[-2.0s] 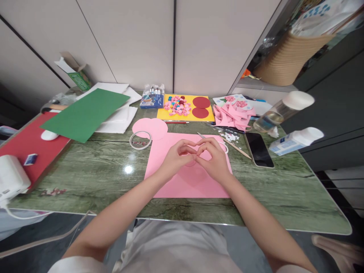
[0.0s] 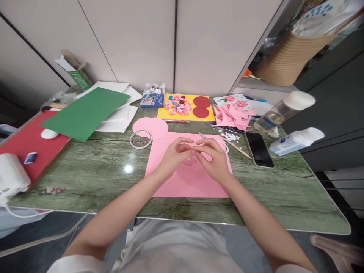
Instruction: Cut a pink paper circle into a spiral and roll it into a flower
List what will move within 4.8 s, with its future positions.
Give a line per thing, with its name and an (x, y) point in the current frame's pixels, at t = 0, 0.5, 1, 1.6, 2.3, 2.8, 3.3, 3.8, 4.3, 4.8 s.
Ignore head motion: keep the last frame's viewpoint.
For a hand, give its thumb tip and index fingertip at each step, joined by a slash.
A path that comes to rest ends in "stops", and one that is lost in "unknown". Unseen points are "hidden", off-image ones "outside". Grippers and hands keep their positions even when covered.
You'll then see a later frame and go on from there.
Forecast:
right hand: (198, 153)/(191, 149) (197, 154)/(198, 155) (196, 154)/(191, 151) (196, 154)/(197, 155) (198, 151)/(192, 149) (198, 151)/(195, 149) (197, 153)/(199, 154) (197, 152)/(189, 149) (197, 153)/(197, 155) (196, 153)/(194, 151)

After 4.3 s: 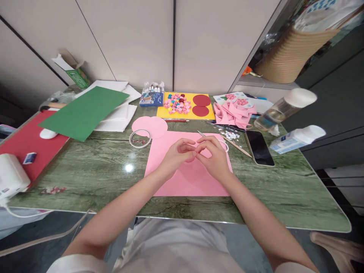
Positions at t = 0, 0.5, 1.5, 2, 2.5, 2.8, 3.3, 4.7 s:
right hand: (197, 152)/(197, 154) (195, 152)/(193, 150) (195, 153)/(197, 154) (194, 153)/(190, 149) (195, 152)/(196, 152) (196, 153)/(198, 154) (196, 152)/(189, 148) (197, 151)/(190, 149)

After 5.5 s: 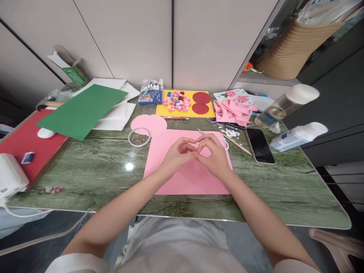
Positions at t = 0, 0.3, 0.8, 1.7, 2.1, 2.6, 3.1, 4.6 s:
right hand: (195, 153)/(200, 154) (195, 152)/(195, 150) (195, 149)/(190, 147) (196, 151)/(193, 149) (196, 150)/(190, 149) (196, 151)/(199, 154) (196, 151)/(187, 148) (195, 152)/(196, 152)

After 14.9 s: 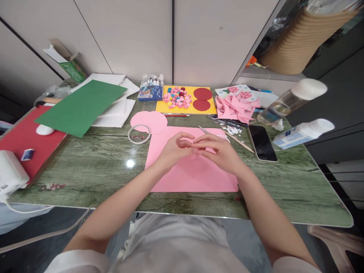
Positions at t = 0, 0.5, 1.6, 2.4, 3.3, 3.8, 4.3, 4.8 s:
right hand: (199, 151)/(192, 150) (196, 151)/(198, 150) (197, 150)/(200, 151) (197, 151)/(194, 150) (200, 153)/(197, 149) (197, 152)/(195, 150) (198, 149)/(194, 148) (196, 150)/(200, 149)

